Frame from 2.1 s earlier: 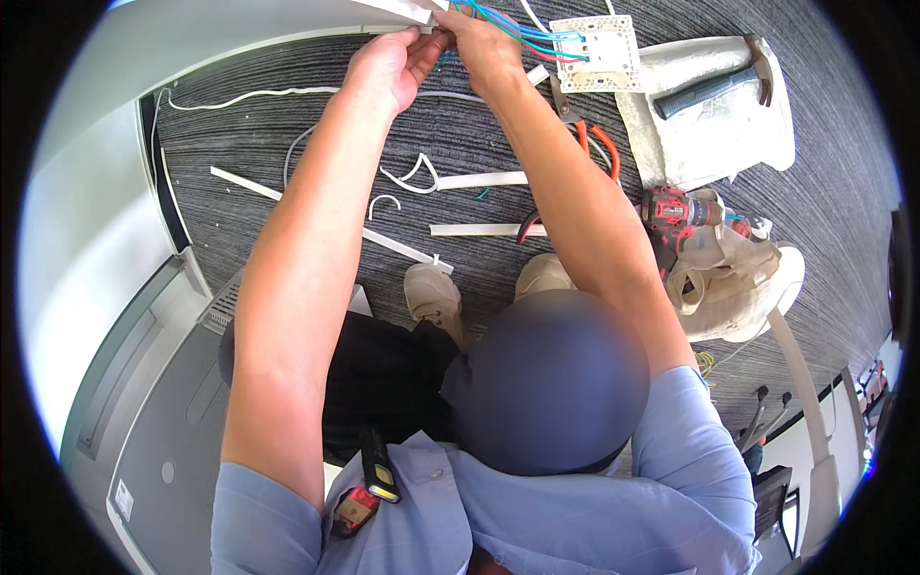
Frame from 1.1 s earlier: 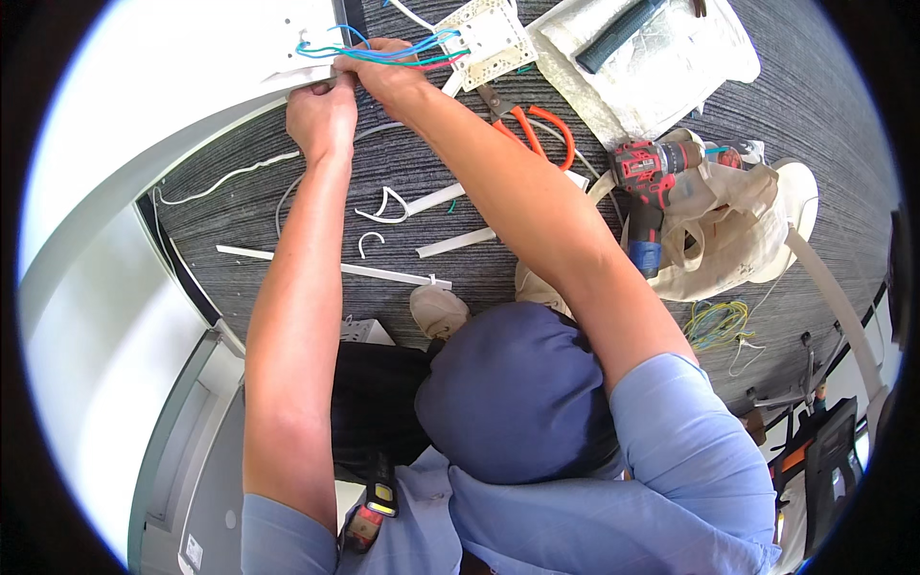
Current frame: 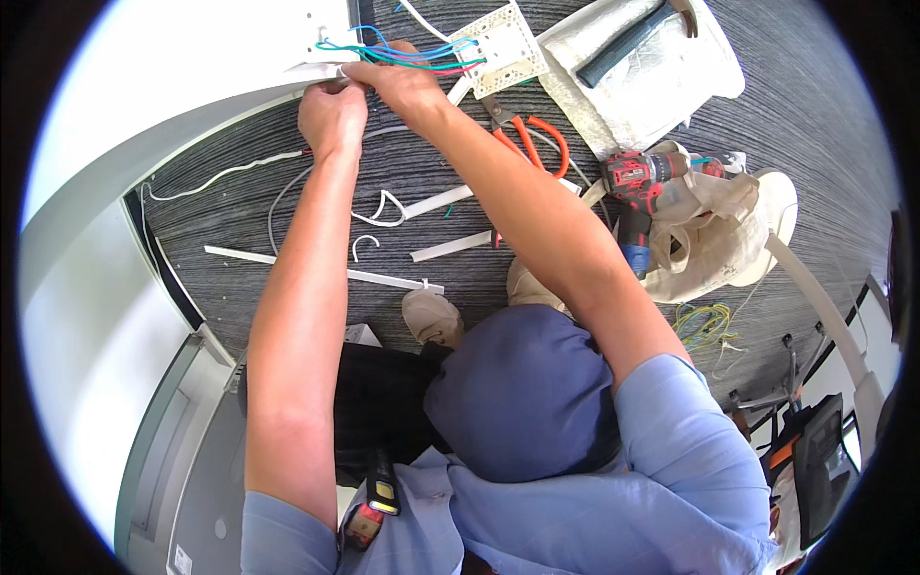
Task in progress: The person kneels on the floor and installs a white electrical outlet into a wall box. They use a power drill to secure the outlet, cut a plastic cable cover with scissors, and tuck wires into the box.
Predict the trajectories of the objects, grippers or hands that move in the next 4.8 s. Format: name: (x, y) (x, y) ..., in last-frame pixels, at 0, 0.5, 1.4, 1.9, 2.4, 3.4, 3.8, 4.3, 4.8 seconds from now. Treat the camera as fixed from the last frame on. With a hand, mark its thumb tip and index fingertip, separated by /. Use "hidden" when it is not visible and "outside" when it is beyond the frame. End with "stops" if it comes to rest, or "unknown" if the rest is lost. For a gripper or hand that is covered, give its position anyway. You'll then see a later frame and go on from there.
clear plastic jar of fasteners: hidden hidden (588, 283) (585, 281) (655, 388) (575, 268) (382, 459) (343, 481) (249, 472)
left hand: (354, 76)/(347, 84) (399, 186)/(366, 205) (544, 119)/(526, 105) (515, 165)/(505, 129) (583, 181)/(570, 152) (242, 132)/(460, 51) (280, 361)/(323, 339) (284, 396)/(291, 411) (250, 440)/(247, 455)
right hand: (346, 72)/(363, 70) (554, 249)/(557, 252) (627, 255)/(666, 243) (567, 289)/(612, 278) (640, 383)/(672, 373) (580, 287)/(621, 160) (383, 434)/(329, 415) (401, 454)/(307, 422) (343, 462)/(269, 428)

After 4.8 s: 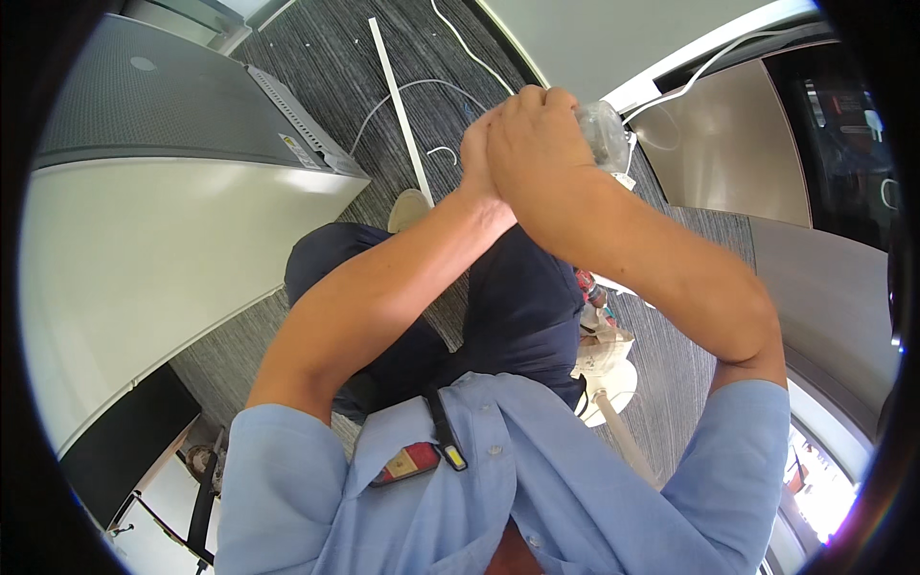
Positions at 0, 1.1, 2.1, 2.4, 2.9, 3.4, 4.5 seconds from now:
clear plastic jar of fasteners: (598, 137) (590, 225) (597, 210) (588, 202) (587, 197) (586, 195) (607, 214)
handful of wall plugs and screws: hidden (581, 215) (573, 193) (568, 185) (559, 179) (559, 179) (546, 171)
left hand: (508, 109)/(531, 114) (572, 180)/(601, 186) (558, 159)/(585, 163) (552, 157)/(578, 159) (539, 147)/(562, 152) (539, 146)/(560, 148) (523, 141)/(538, 134)
right hand: (543, 176)/(520, 125) (599, 234)/(603, 218) (587, 221)/(606, 186) (578, 216)/(594, 179) (573, 214)/(591, 172) (571, 215)/(592, 173) (585, 231)/(613, 173)

